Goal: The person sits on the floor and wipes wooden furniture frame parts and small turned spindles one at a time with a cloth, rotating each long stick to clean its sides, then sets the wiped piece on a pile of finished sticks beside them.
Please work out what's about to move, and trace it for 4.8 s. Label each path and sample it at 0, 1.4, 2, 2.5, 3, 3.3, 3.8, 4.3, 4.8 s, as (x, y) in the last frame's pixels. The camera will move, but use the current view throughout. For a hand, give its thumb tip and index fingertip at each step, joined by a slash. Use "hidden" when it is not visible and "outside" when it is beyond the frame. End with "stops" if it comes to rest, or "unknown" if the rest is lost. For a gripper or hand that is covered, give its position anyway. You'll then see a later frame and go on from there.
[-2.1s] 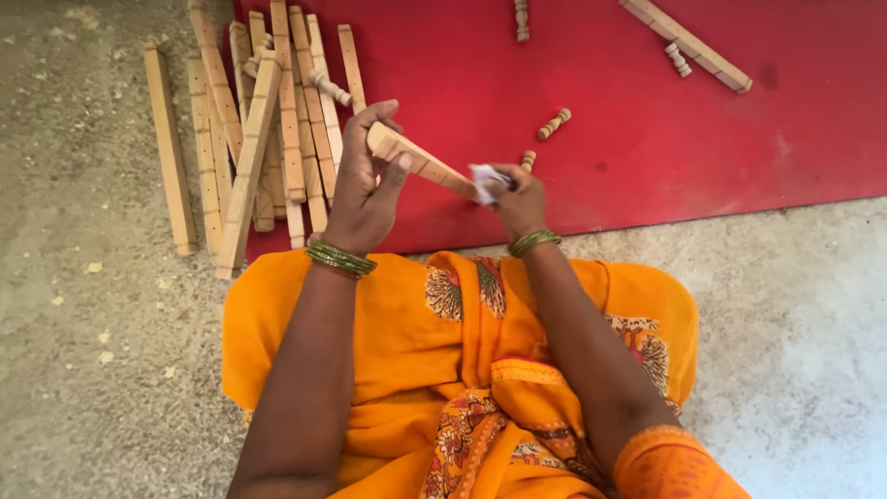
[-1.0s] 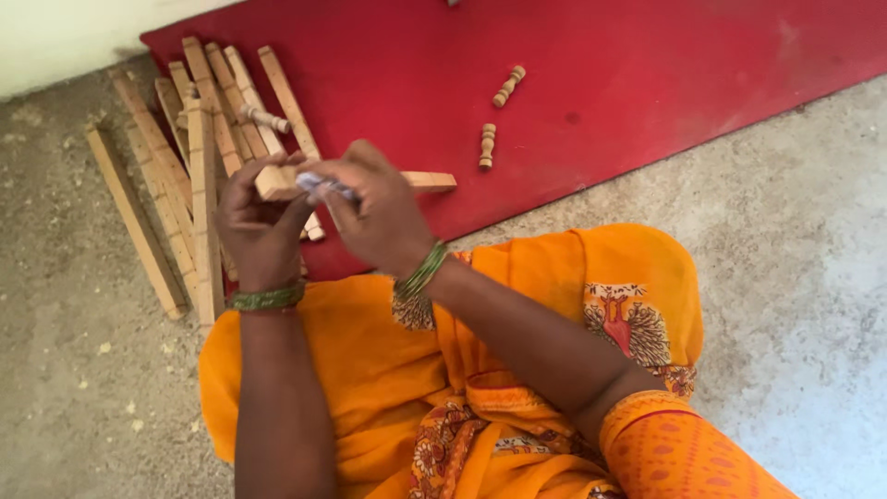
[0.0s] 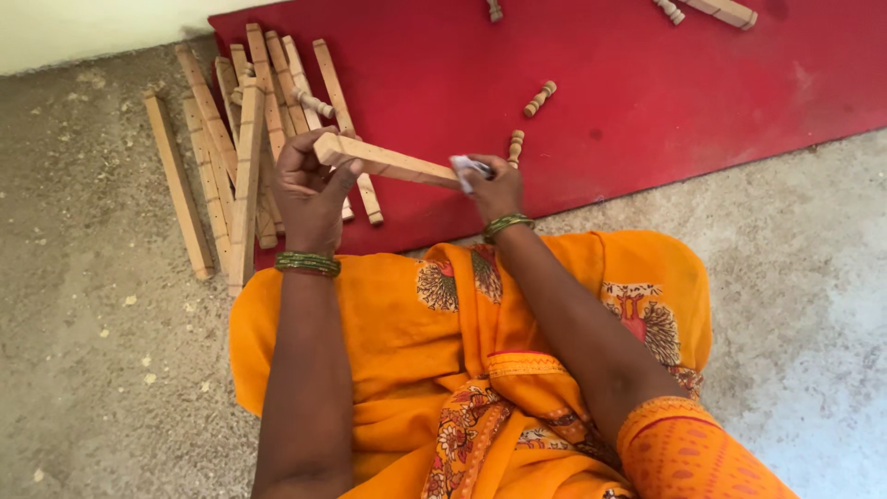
long grooved wooden stick: (389, 164) (372, 141) (362, 144) (362, 151) (379, 153) (376, 149) (373, 147) (371, 142) (371, 152)
small white cloth: (467, 172) (422, 164) (486, 156) (399, 143) (472, 172) (437, 154) (443, 159) (474, 151) (473, 161)
left hand: (359, 160)/(330, 130) (345, 145)/(317, 105) (313, 125)/(286, 93) (347, 157)/(321, 125) (352, 160)/(325, 127) (352, 157)/(325, 126) (350, 154)/(323, 121) (335, 136)/(305, 104) (342, 144)/(314, 101)
right hand: (462, 165)/(468, 151) (414, 160)/(418, 158) (485, 155)/(489, 142) (402, 145)/(404, 130) (470, 174)/(469, 166) (423, 141)/(430, 145) (437, 159)/(436, 149) (477, 153)/(478, 140) (475, 166)/(475, 150)

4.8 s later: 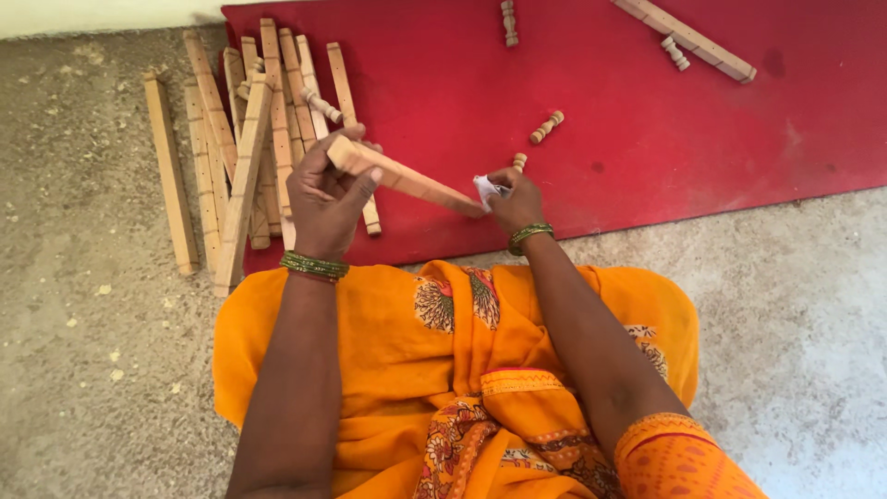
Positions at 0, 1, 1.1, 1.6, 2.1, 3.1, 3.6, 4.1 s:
small white cloth: (486, 190) (485, 210) (482, 208) (415, 183) (481, 211) (426, 190) (443, 196) (455, 213)
left hand: (380, 170)/(359, 130) (387, 182)/(360, 157) (387, 182)/(360, 157) (384, 189)/(358, 164) (374, 170)/(352, 144) (397, 204)/(364, 170) (397, 199)/(362, 173) (386, 189)/(359, 160)
right hand: (487, 195)/(489, 180) (483, 209)/(485, 202) (478, 205)/(479, 197) (413, 183)/(414, 172) (483, 210)/(486, 202) (425, 192)/(425, 179) (434, 187)/(442, 184) (448, 210)/(451, 207)

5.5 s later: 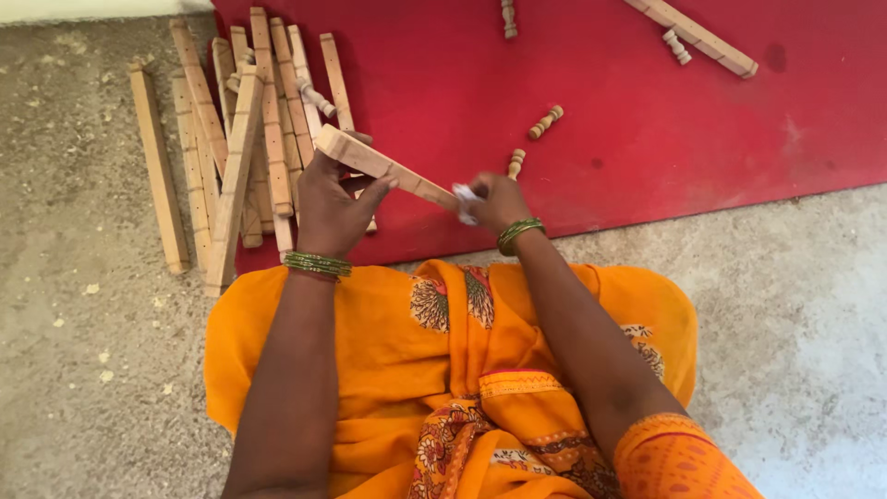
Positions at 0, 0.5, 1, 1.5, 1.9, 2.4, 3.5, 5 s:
long grooved wooden stick: (392, 173) (386, 171) (402, 174) (393, 186) (401, 182) (394, 176) (403, 186) (450, 148)
small white cloth: (466, 202) (408, 165) (478, 215) (483, 198) (444, 183) (453, 192) (412, 161) hidden
left hand: (391, 181)/(366, 145) (402, 184)/(380, 154) (395, 178)/(374, 143) (387, 184)/(369, 153) (396, 193)/(378, 155) (393, 184)/(373, 155) (406, 198)/(391, 158) (475, 250)/(455, 199)
right hand: (464, 206)/(465, 194) (406, 169)/(404, 155) (474, 205)/(480, 208) (486, 203)/(486, 191) (443, 181)/(445, 174) (453, 194)/(453, 185) (421, 169)/(420, 153) (471, 220)/(453, 198)

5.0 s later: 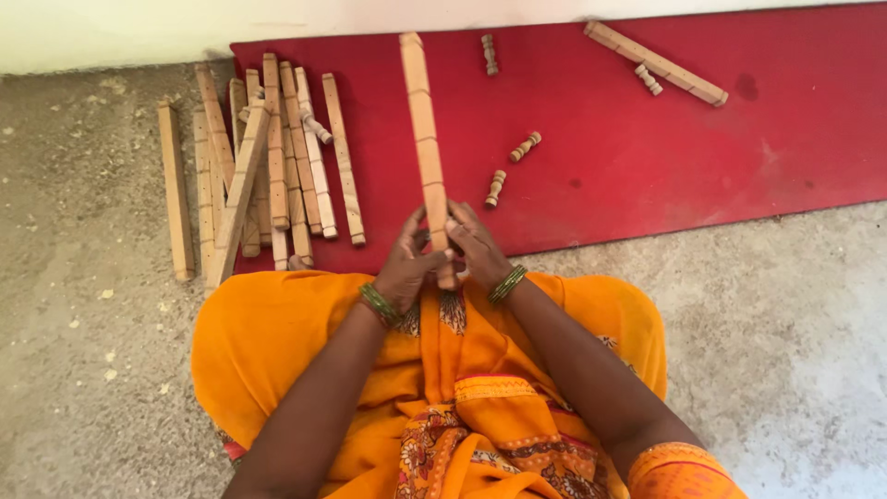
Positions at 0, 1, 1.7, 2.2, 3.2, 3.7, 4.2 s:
long grooved wooden stick: (428, 155) (494, 194) (423, 170) (449, 171) (385, 169) (409, 157) (522, 218)
small white cloth: hidden (533, 139) (413, 249) (442, 218) (451, 216) (413, 266) (596, 150)
left hand: (451, 250)/(435, 205) (449, 250)/(470, 245) (403, 233)/(427, 238) (418, 240)/(436, 236) (400, 227)/(405, 210) (396, 224)/(409, 205) (463, 270)/(476, 250)
right hand: (449, 223)/(433, 204) (526, 136)/(531, 130) (419, 257)/(411, 246) (442, 223)/(439, 218) (449, 223)/(446, 213) (420, 272)/(412, 266) (592, 142)/(595, 138)

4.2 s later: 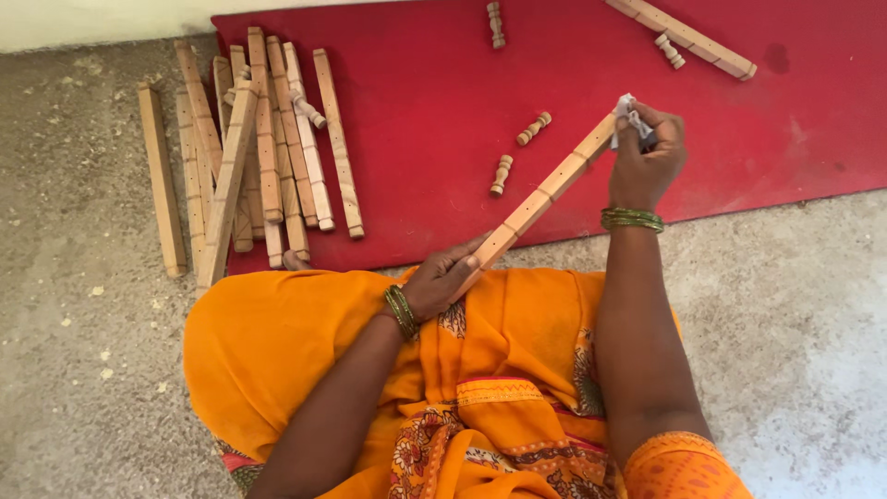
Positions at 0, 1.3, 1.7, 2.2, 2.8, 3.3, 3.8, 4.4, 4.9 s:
long grooved wooden stick: (541, 200) (500, 167) (515, 174) (413, 139) (533, 181) (515, 173) (436, 145) (512, 167) (538, 193)
small white cloth: (629, 121) (516, 163) (556, 147) (440, 248) (582, 148) (518, 172) (444, 242) (510, 180) (605, 149)
left hand: (474, 258)/(488, 236) (453, 240)/(467, 223) (457, 242)/(473, 231) (409, 212)/(424, 204) (470, 254)/(482, 228) (456, 245)/(473, 228) (420, 221)/(436, 211) (456, 247)/(472, 222) (466, 260)/(487, 241)
right hand: (625, 111)/(628, 106) (522, 167)/(513, 157) (555, 143)/(556, 148) (449, 256)/(437, 248) (576, 146)/(580, 134) (515, 178)/(513, 184) (452, 252)/(442, 245) (513, 185)/(513, 177) (606, 142)/(609, 144)

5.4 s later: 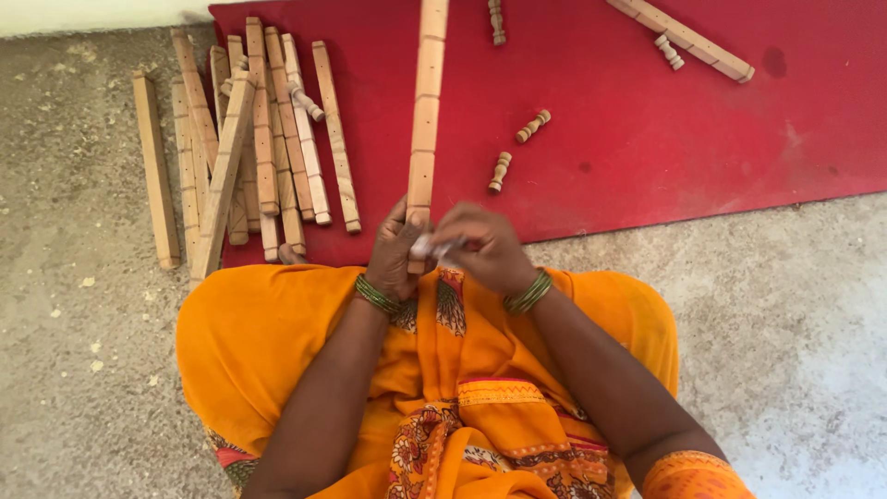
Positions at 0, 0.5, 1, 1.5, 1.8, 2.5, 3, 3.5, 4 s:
long grooved wooden stick: (425, 129) (433, 130) (534, 178) (496, 148) (418, 133) (401, 127) (462, 127) (531, 169) (517, 162)
small white cloth: (431, 249) (423, 253) (594, 136) (496, 177) (412, 275) (417, 260) (428, 263) (579, 146) (550, 154)
left hand: (416, 213)/(428, 192) (410, 206)/(432, 193) (462, 248)/(480, 228) (436, 228)/(455, 210) (416, 212)/(429, 192) (397, 201)/(413, 182) (416, 207)/(443, 199) (454, 239)/(473, 229) (446, 236)/(465, 227)
right hand: (437, 252)/(431, 248) (435, 257)/(423, 254) (597, 129)/(597, 124) (502, 185)/(497, 177) (432, 272)/(418, 274) (436, 265)/(419, 260) (440, 258)/(428, 255) (585, 147)/(584, 134) (554, 160)/(553, 162)

